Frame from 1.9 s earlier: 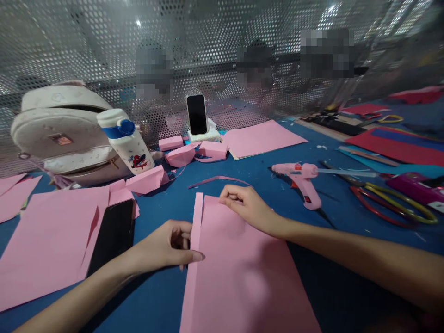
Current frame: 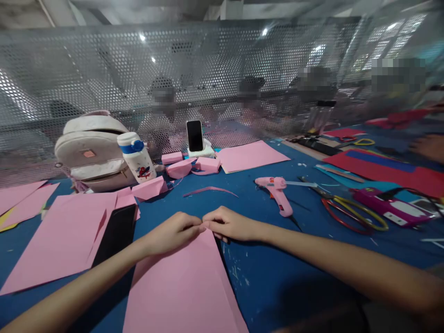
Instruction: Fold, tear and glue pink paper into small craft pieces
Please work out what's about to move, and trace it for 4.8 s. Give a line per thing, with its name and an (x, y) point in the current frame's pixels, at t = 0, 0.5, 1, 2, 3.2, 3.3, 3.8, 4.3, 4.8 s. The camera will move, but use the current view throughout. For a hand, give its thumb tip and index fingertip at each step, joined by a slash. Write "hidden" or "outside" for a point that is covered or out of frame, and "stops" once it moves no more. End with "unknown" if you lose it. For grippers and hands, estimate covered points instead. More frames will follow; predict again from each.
pink paper sheet: (184, 287) (183, 272) (184, 263) (190, 258) (189, 263) (189, 263) (190, 262) (191, 264) (193, 269)
left hand: (207, 226)/(191, 239) (201, 228)/(187, 242) (202, 224)/(184, 238) (198, 224)/(187, 237) (197, 224)/(188, 234) (195, 226)/(189, 234) (197, 221)/(189, 233) stops
right hand: (203, 226)/(215, 236) (200, 226)/(216, 235) (199, 223)/(214, 229) (201, 218)/(211, 228) stops

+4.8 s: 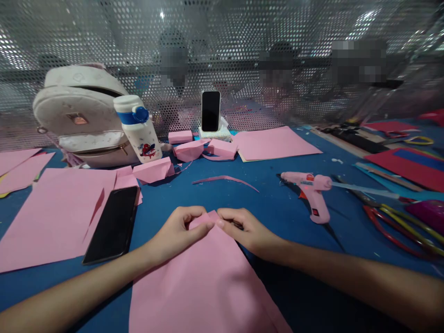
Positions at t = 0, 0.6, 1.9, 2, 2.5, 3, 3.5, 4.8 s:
pink paper sheet: (207, 282) (206, 276) (204, 274) (205, 275) (208, 274) (207, 272) (221, 262) (221, 260)
left hand: (214, 220)/(206, 233) (214, 221)/(203, 233) (214, 221)/(206, 233) (215, 221)/(206, 233) (216, 227)/(213, 233) (214, 226)/(214, 230) (211, 237)/(229, 226) (209, 235)/(229, 225)
right hand: (215, 218)/(234, 230) (215, 219)/(236, 228) (216, 221)/(237, 229) (216, 221)/(237, 230) (217, 220)/(238, 228) (218, 217)/(238, 226) (224, 204)/(230, 212) (227, 207)/(238, 213)

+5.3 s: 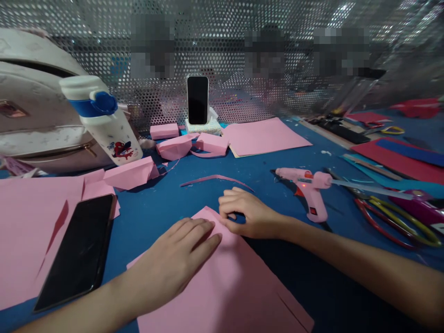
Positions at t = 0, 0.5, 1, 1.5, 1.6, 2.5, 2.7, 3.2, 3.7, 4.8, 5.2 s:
pink paper sheet: (218, 282) (218, 282) (217, 282) (217, 283) (217, 283) (217, 282) (217, 281) (218, 282) (214, 314) (209, 321) (208, 317)
left hand: (199, 251)/(222, 237) (199, 251)/(224, 235) (200, 250)/(224, 234) (202, 251)/(224, 231) (201, 251)/(224, 230) (201, 250)/(225, 230) (201, 251)/(225, 230) (203, 251)/(225, 232) (201, 237)/(204, 208) (211, 246)/(217, 251) (212, 246)/(212, 255)

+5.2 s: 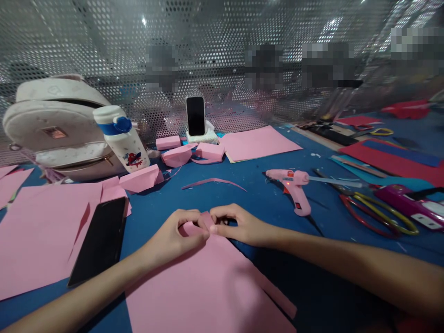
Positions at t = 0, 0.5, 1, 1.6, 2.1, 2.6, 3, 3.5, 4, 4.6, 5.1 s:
pink paper sheet: (203, 285) (208, 266) (206, 260) (206, 260) (205, 260) (205, 258) (204, 257) (205, 255) (205, 254) stops
wide pink paper strip: (257, 274) (243, 235) (241, 232) (239, 228) (230, 217) (228, 215) (224, 211) (223, 207) (221, 204) (222, 200) (222, 195)
left hand: (207, 233)/(207, 240) (199, 223)/(199, 229) (197, 221)/(198, 227) (195, 218)/(196, 225) (195, 217)/(193, 224) (193, 215)/(192, 223) (192, 219)/(192, 220) (191, 216)/(189, 219) (190, 214)/(186, 218) (188, 208)/(185, 214) (186, 205)/(184, 213)
right hand: (208, 229)/(220, 232) (213, 206)/(226, 213) (213, 208)/(227, 213) (214, 206)/(229, 212) (215, 206)/(230, 210) (216, 208)/(228, 211) (216, 206)/(228, 210) (216, 203)/(227, 208) (217, 201)/(229, 207) (219, 199)/(231, 208) (221, 195)/(233, 205)

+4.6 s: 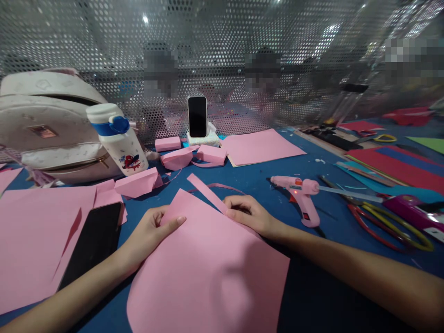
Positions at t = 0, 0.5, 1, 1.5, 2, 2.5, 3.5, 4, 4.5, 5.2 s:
pink paper sheet: (206, 268) (206, 266) (206, 264) (206, 264) (206, 263) (210, 260) (207, 271) (259, 178) (247, 156) (247, 156)
wide pink paper strip: (226, 211) (227, 205) (227, 200) (228, 203) (226, 196) (230, 193) (239, 185) (235, 238) (216, 240) (214, 244)
left hand: (189, 219)/(185, 224) (187, 215)/(184, 223) (186, 212)/(184, 219) (186, 212)/(182, 221) (184, 211)/(182, 218) (185, 211)/(184, 218) (197, 229)/(194, 228) (210, 144)/(210, 136) (222, 136)/(219, 126) (218, 189)/(215, 190)
right hand: (224, 211)/(235, 219) (226, 206)/(238, 216) (228, 202)/(237, 212) (232, 206)/(242, 214) (229, 200)/(238, 210) (229, 198)/(235, 207) (236, 188)/(232, 199) (219, 216)/(211, 200) (222, 247)/(228, 252) (220, 242)/(215, 248)

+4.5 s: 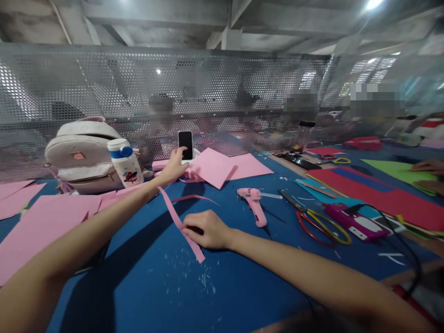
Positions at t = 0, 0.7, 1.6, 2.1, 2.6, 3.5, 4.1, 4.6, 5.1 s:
wide pink paper strip: (182, 228) (183, 234) (177, 219) (174, 204) (181, 219) (171, 229) stops
thin pink paper strip: (194, 196) (194, 196) (181, 208) (197, 204) (181, 202) stops
left hand: (195, 158)/(195, 152) (191, 195)/(190, 197) (160, 212)/(174, 213) (155, 204)/(173, 202) (169, 219)/(177, 221) (172, 217)/(166, 223) (175, 225)/(171, 232) stops
right hand: (185, 231)/(190, 237) (185, 230)/(182, 235) (189, 212)/(183, 214) (198, 202)/(193, 202) (194, 208)/(186, 210) (191, 207)/(185, 206) (176, 227)/(176, 226) (190, 194)/(192, 199) (233, 266)/(230, 245)

